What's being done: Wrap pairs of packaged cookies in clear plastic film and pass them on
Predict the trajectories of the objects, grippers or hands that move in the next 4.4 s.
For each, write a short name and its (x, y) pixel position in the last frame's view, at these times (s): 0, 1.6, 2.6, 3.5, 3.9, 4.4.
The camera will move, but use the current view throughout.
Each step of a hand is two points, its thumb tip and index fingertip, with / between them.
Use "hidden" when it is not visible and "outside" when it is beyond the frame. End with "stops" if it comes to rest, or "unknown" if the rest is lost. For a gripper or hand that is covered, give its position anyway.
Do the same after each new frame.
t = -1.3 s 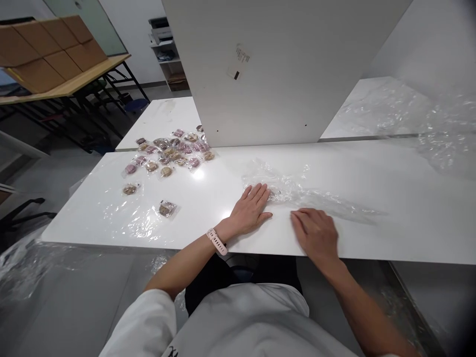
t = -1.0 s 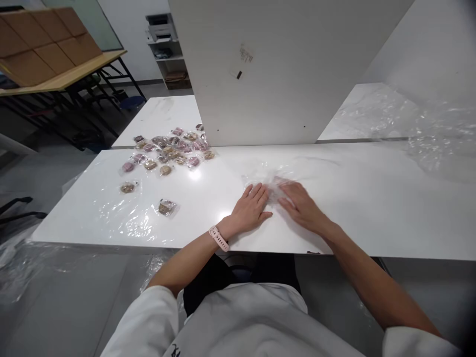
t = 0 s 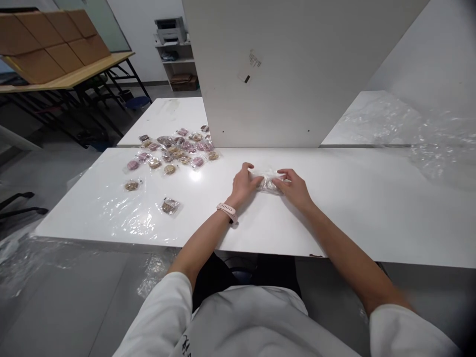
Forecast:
film-wrapped cookie bundle: (269, 182) (340, 141) hidden hidden hidden hidden
clear plastic film sheet: hidden hidden (297, 217) (281, 193) (268, 207) (268, 202)
left hand: (261, 178)/(256, 169) (276, 188)/(277, 177) (269, 174)/(268, 169) (199, 191)/(181, 174) (193, 215)/(188, 204) (174, 176)/(175, 168)
right hand: (273, 180)/(275, 174) (347, 129)/(335, 138) (332, 241)/(339, 225) unknown

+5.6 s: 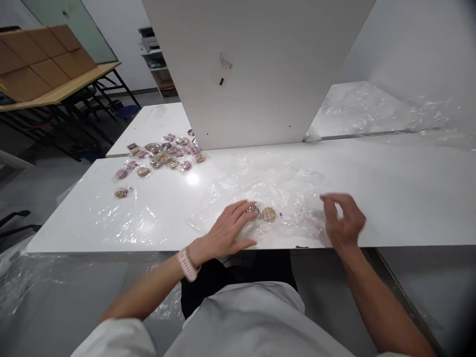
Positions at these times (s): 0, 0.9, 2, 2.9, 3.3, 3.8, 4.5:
clear plastic film sheet: (264, 196) (263, 197) (261, 192) (257, 191) (257, 178) (259, 181) (264, 180)
dark brown packaged cookie: (253, 211) (250, 215) (251, 202) (251, 195) (255, 179) stops
golden packaged cookie: (269, 213) (269, 213) (266, 202) (265, 197) (270, 186) (269, 187) hidden
left hand: (256, 240)/(259, 215) (223, 211)/(217, 217) (249, 197)/(250, 189) (235, 196)/(246, 193) (231, 180)/(235, 169) (265, 185)/(259, 184) (258, 181)/(258, 182)
right hand: (316, 205)/(313, 198) (304, 214)/(304, 221) (266, 196)/(265, 191) (268, 200)/(265, 196) (269, 180)/(269, 182) (270, 183)/(268, 184) (264, 189)/(266, 174)

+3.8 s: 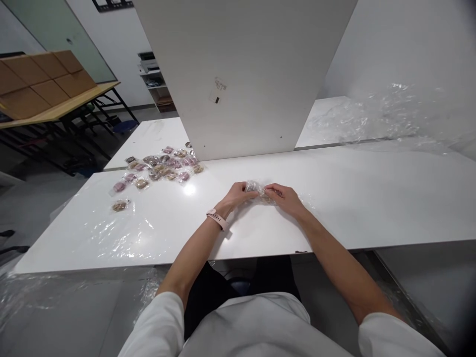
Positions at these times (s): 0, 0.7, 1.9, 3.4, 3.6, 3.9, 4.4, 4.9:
clear plastic film sheet: (256, 189) (256, 185) (302, 142) (304, 140) (304, 140) (304, 140) (304, 140) hidden
dark brown packaged cookie: (251, 187) (251, 187) (302, 147) hidden hidden hidden hidden hidden
clear plastic film sheet: hidden hidden hidden (299, 196) (261, 187) (213, 207) (224, 202) (247, 109)
clear plastic film sheet: hidden hidden hidden (407, 190) (386, 190) (372, 186) stops
left hand: (261, 193)/(256, 192) (255, 188)/(255, 190) (258, 197)/(262, 195) (260, 201)/(268, 199) (234, 207)/(242, 205) (196, 231)/(174, 212) (162, 214)/(159, 201) (216, 144)/(211, 139)
right hand: (266, 190)/(264, 191) (261, 196)/(262, 182) (303, 140)/(306, 134) (351, 194)/(350, 188) (370, 171)/(371, 168) (332, 166)/(331, 154) (244, 158)/(242, 157) (358, 21)/(312, 17)

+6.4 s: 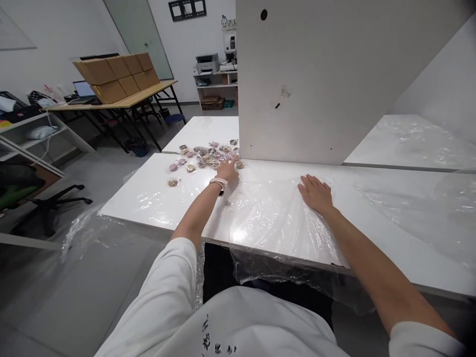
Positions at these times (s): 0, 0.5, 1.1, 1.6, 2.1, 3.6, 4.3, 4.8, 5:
clear plastic film sheet: (275, 218) (275, 218) (275, 218) (275, 218) (289, 215) (284, 207) (284, 203) (284, 200) (282, 195)
golden packaged cookie: (239, 165) (248, 170) (265, 182) (288, 213) (288, 213) (288, 213) (286, 213) (292, 201) (290, 196)
pink packaged cookie: (227, 168) (227, 168) (227, 168) (227, 168) (227, 168) (227, 168) (279, 197) (276, 198) (278, 195)
left hand: (237, 176)/(237, 158) (244, 169)/(245, 165) (266, 189)/(270, 183) (246, 231)/(262, 215) (248, 249)/(250, 248) (266, 226)/(273, 209) (262, 195)/(264, 191) (270, 192)/(270, 196) (268, 187)/(270, 187)
right hand: (301, 186)/(301, 179) (302, 185)/(301, 178) (301, 181)/(300, 174) (310, 193)/(304, 183) (292, 284)/(285, 276) (306, 225)/(293, 218) (307, 202)/(309, 198) (297, 200)/(293, 204) (294, 192)/(297, 193)

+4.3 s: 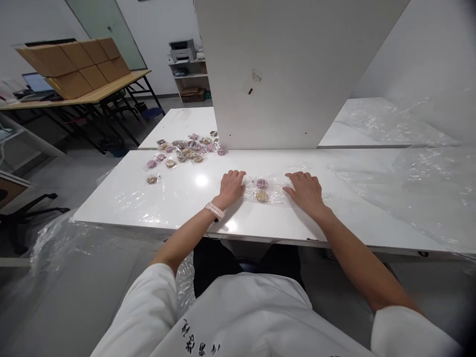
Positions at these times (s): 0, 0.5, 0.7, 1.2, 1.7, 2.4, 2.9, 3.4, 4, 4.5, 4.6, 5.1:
clear plastic film sheet: (264, 188) (264, 185) (263, 180) (267, 175) (266, 169) (276, 185) (347, 144) (330, 136) stops
golden packaged cookie: (262, 196) (266, 184) (265, 180) hidden hidden hidden hidden hidden hidden hidden hidden hidden
clear plastic film sheet: (409, 193) (409, 193) (409, 193) (409, 193) (409, 193) (409, 193) (409, 193) (409, 193) (359, 205) (290, 214) (293, 195) (293, 195)
left hand: (243, 183)/(245, 179) (250, 179)/(251, 183) (248, 174)/(251, 174) (258, 174)/(262, 177) (266, 164)/(266, 167) (278, 187)/(275, 181) (271, 178)/(273, 177) (270, 181)/(275, 179) (267, 190)/(267, 181) (204, 185)/(203, 175) (211, 181)/(209, 166) (223, 156)/(224, 148)
right hand: (285, 184)/(287, 180) (275, 183)/(273, 188) (273, 177)/(276, 177) (277, 175)/(275, 179) (275, 169)/(275, 173) (272, 194)/(266, 178) (350, 138)/(343, 145) (327, 135)/(331, 139) (271, 220)/(261, 209) unknown

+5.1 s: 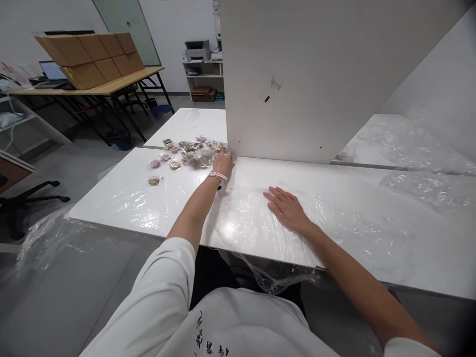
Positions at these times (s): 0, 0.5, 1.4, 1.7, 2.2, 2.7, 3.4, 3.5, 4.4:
clear plastic film sheet: (297, 228) (297, 228) (297, 228) (297, 228) (303, 208) (301, 205) (291, 220) (290, 219) (283, 214)
dark striped packaged cookie: hidden hidden (278, 233) (273, 230) (273, 230) (272, 226) (265, 226) (266, 224) (266, 210)
pink packaged cookie: (230, 157) (230, 157) (230, 157) (230, 157) (230, 157) (292, 224) (288, 227) (289, 227) (288, 220)
left hand: (231, 164)/(232, 155) (231, 163)/(233, 156) (279, 260)/(290, 227) (251, 254)/(260, 248) (263, 224)/(257, 228) (265, 235)/(277, 224) (259, 231)/(261, 216) (259, 237)/(264, 226) (252, 212)/(259, 199)
right hand: (270, 208)/(263, 197) (273, 180)/(270, 173) (307, 185)/(298, 181) (306, 289)/(318, 279) (326, 236)/(321, 233) (302, 237)/(296, 218) (305, 232)/(303, 223) (302, 244)/(296, 229) (291, 228)/(285, 219)

